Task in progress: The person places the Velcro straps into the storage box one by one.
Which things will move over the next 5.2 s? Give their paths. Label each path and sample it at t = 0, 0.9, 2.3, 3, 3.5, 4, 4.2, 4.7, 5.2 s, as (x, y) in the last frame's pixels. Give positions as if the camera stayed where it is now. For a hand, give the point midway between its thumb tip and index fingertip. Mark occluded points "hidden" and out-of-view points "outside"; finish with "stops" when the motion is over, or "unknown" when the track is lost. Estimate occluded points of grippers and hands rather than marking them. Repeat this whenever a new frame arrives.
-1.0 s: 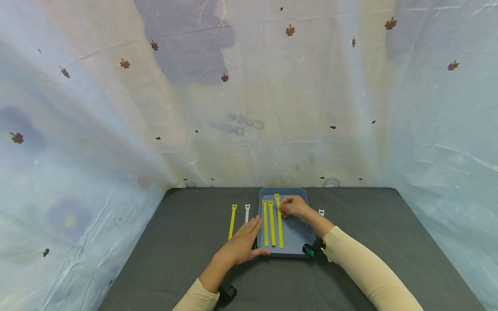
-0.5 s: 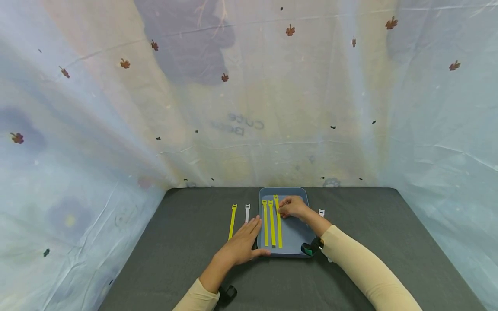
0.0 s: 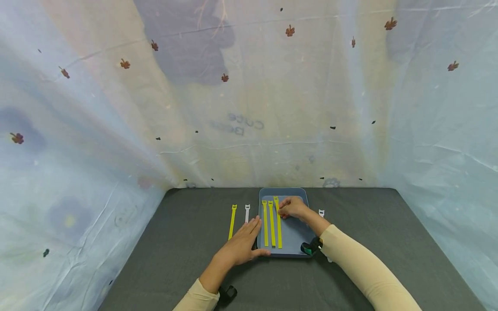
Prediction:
white Velcro strap: (322, 213) (322, 213) (322, 213) (322, 213) (322, 213) (322, 213) (322, 213) (332, 232) (331, 233)
right hand: (276, 212) (276, 211) (310, 206) (325, 222) (323, 221) stops

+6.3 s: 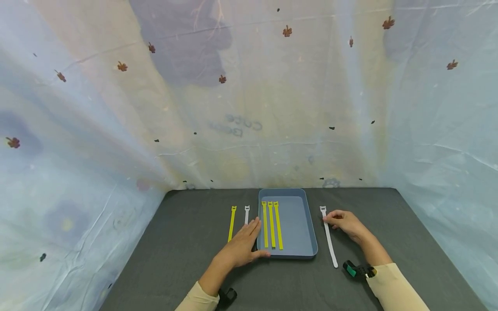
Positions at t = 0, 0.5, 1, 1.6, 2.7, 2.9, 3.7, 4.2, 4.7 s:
white Velcro strap: (328, 237) (329, 237) (326, 234) (315, 226) (292, 222) (288, 223) stops
right hand: (323, 221) (321, 221) (317, 216) (308, 207) (287, 205) (283, 206) (280, 208) stops

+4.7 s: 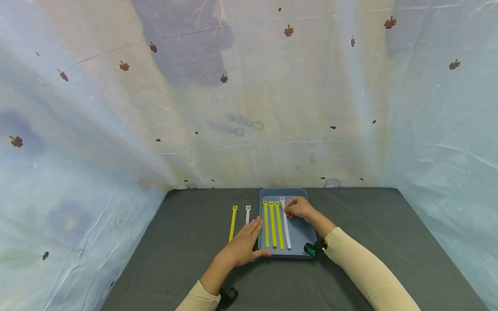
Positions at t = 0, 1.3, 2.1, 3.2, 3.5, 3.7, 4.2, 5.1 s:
right hand: (282, 211) (287, 210) (301, 226) unknown

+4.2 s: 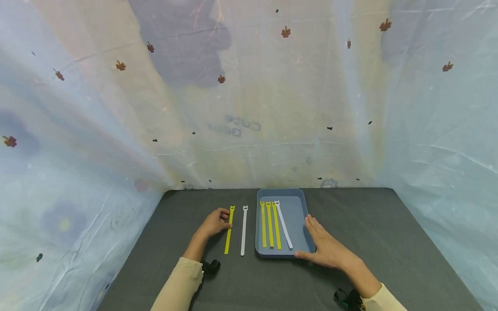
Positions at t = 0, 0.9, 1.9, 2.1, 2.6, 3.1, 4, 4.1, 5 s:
yellow Velcro strap: (230, 230) (229, 229) (230, 225) (230, 224) (236, 217) (253, 213) (287, 211) (289, 212) (288, 219)
left hand: (227, 220) (226, 223) (227, 221) (228, 218) (235, 209) (249, 205) (282, 204) (285, 205) (284, 215)

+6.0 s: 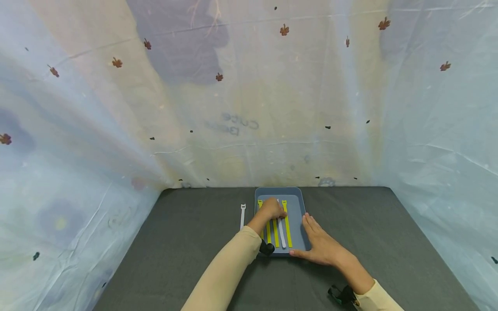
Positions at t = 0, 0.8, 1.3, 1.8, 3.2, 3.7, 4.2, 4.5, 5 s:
left hand: (281, 217) (281, 212) (271, 205) (250, 207) (239, 220) (238, 218) (237, 219) stops

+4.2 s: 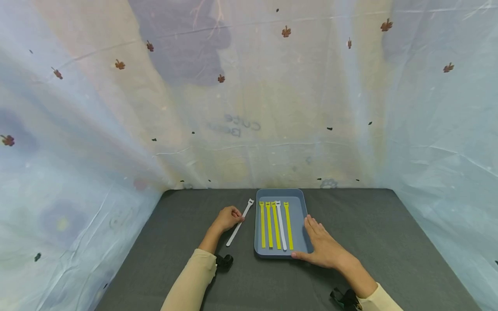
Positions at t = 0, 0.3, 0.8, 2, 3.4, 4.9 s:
white Velcro strap: (240, 223) (239, 222) (237, 222) (262, 210) (291, 216) (296, 224)
left hand: (238, 220) (237, 219) (235, 218) (260, 203) (288, 209) (289, 221)

